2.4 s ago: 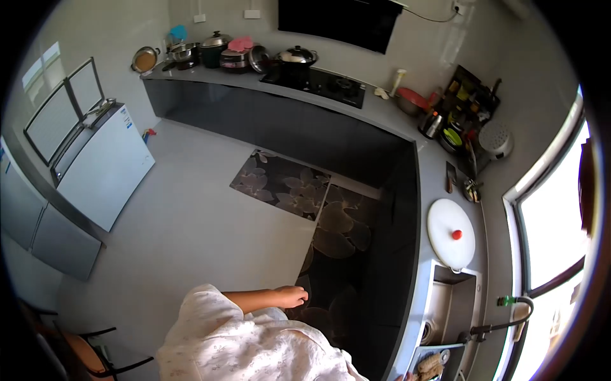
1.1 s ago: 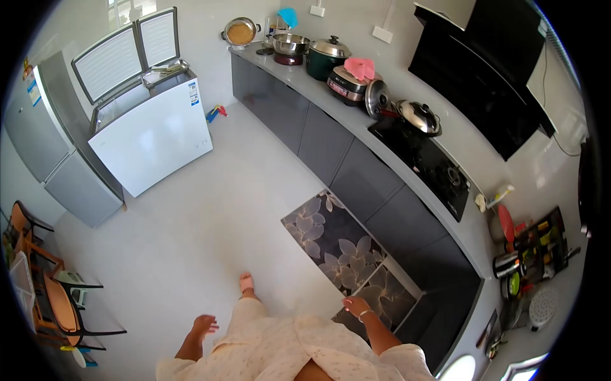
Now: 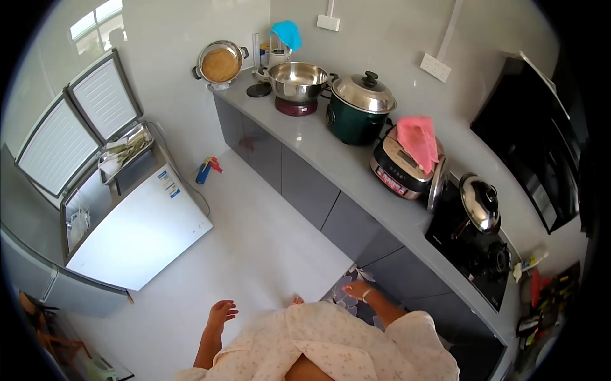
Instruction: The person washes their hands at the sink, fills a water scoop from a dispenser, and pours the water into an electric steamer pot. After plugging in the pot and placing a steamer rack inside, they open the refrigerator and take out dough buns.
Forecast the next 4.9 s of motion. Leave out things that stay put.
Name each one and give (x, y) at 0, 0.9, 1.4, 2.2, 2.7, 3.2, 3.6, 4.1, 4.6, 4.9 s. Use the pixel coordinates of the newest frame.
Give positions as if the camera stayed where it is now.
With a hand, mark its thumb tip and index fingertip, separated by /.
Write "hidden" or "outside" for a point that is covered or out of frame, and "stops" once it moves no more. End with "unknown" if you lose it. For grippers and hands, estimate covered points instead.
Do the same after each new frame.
stainless steel electric pot with maroon base: (297, 85) (297, 85) (297, 85) (288, 81) (284, 84) (297, 95) (313, 107) (306, 139) (293, 91) (287, 84)
left hand: (229, 304)/(232, 302) (233, 94)/(236, 97) (258, 66)/(261, 73) (259, 56)/(251, 59) (241, 49)/(234, 56) (239, 58)/(234, 63) (236, 68)/(234, 73) (224, 89)/(228, 88) (255, 46)/(246, 51) (262, 50)/(254, 51)
right hand: (342, 290)/(343, 289) (287, 155)/(286, 156) (299, 95)/(302, 103) (275, 88)/(278, 90) (258, 105)/(263, 103) (267, 111)/(267, 110) (277, 121)/(284, 118) (284, 124)/(288, 122) (256, 109)/(260, 108) (264, 94)/(264, 97)

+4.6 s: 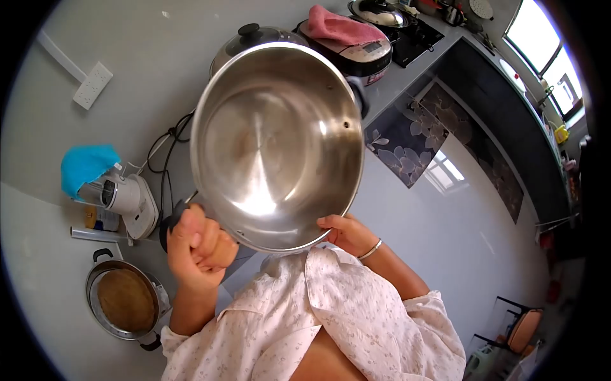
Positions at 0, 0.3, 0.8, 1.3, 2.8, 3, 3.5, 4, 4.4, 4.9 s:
stainless steel electric pot with maroon base: (277, 148) (213, 169) (193, 167) (193, 164) hidden hidden hidden hidden hidden hidden
left hand: (185, 213)/(193, 244) (139, 209)/(144, 229) (129, 196)/(130, 210) (137, 199)/(140, 211) (502, 122)/(500, 121) (506, 111)/(505, 110) (528, 126)/(529, 124) (531, 106)/(531, 109) (534, 93)/(534, 95) (541, 94)/(541, 96)
right hand: (322, 220)/(309, 215) (259, 212)/(254, 214) (223, 194)/(221, 202) (273, 161)/(245, 167) (523, 142)/(509, 126) (529, 139)/(516, 126) (545, 138)/(534, 128) (551, 133)/(543, 125) (554, 125)/(548, 120) (557, 128)/(552, 123)

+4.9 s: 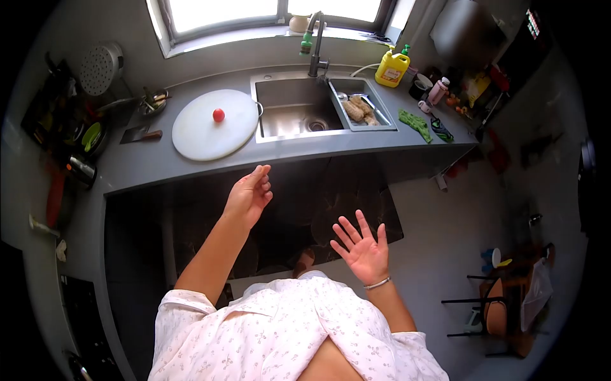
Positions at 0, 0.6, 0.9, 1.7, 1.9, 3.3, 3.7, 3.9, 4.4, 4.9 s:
left hand: (260, 166)/(268, 169) (275, 95)/(289, 96) (276, 85)/(289, 89) (289, 86)/(301, 87) (290, 91)/(298, 92) (297, 78)/(301, 81) (302, 96)/(296, 91) (300, 89)/(298, 82) (291, 72)/(302, 74) (287, 89)/(283, 93)
right hand: (386, 223)/(359, 211) (341, 88)/(338, 89) (329, 65)/(335, 64) (334, 63)/(334, 63) (327, 59)/(327, 59) (297, 84)/(297, 81) (282, 89)/(297, 77) (290, 79)/(293, 81) (292, 69)/(291, 76) (328, 74)/(337, 71)

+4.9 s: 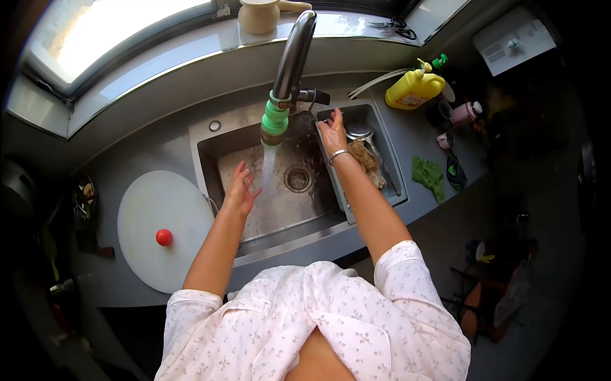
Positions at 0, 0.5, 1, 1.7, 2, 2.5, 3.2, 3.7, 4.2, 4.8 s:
pink and gray hand towel: hidden hidden hidden (533, 106) (533, 106) (533, 106) (532, 104) (560, 119) (541, 201) (513, 238)
left hand: (249, 170)/(243, 162) (264, 177)/(272, 169) (272, 214)/(289, 193) (448, 206)/(451, 198) (427, 160)/(431, 157) (434, 131)/(423, 135) (451, 197)/(442, 200) (453, 201)/(442, 200) (548, 220)/(538, 189) (519, 250)/(516, 236)
right hand: (317, 121)/(332, 107) (291, 179)/(283, 168) (362, 240)/(360, 228) (456, 278)/(454, 275) (455, 267)/(454, 264) (511, 200)/(513, 199) (533, 94)/(532, 92) (568, 124)/(568, 121) (549, 206)/(551, 203) (539, 249)/(543, 246)

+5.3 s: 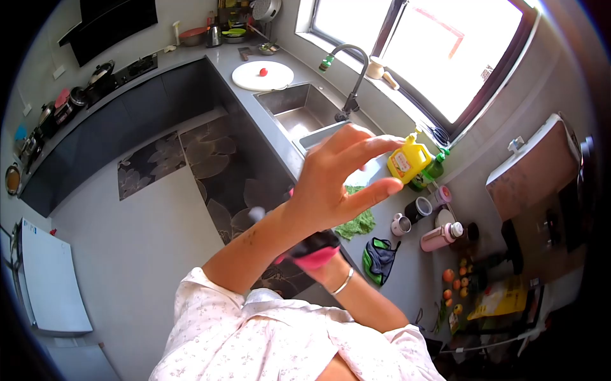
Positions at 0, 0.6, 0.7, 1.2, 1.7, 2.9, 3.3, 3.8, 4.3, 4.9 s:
pink and gray hand towel: (311, 246) (290, 213) (293, 230) (276, 218) (329, 273) (532, 346) (535, 316) (540, 309) hidden hidden
left hand: (398, 196)/(396, 144) (310, 219)/(328, 212) (325, 235)/(333, 227) (285, 182)/(313, 164) (316, 214)/(343, 200) (444, 263)/(445, 251) (431, 260)/(431, 253) (388, 264)/(390, 258) (205, 269)/(204, 264) (162, 239)/(162, 238)
right hand: (313, 219)/(296, 210) (302, 243)/(300, 227) (295, 231)/(297, 223) (313, 213)/(308, 176) (358, 176)/(346, 141) (533, 343)/(540, 337) (547, 305)/(548, 306) (516, 273)/(518, 266) (277, 255)/(275, 250) (216, 206)/(216, 207)

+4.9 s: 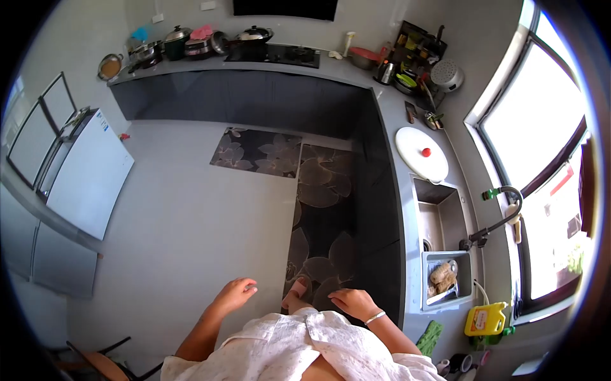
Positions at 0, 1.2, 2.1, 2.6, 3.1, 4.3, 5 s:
green plastic water scoop: (407, 81) (407, 81) (408, 79) (410, 78) (426, 82) (454, 207) (464, 222)
left hand: (256, 289)/(254, 283) (312, 109)/(315, 112) (398, 77)/(398, 71) (407, 75)/(405, 76) (411, 75)/(411, 76) (442, 170)/(440, 175) (448, 196)/(456, 197)
right hand: (336, 300)/(333, 296) (360, 144)/(358, 146) (404, 121)/(403, 122) (400, 113)/(400, 114) (398, 118)/(399, 119) (409, 198)/(411, 201) (415, 275)/(415, 275)

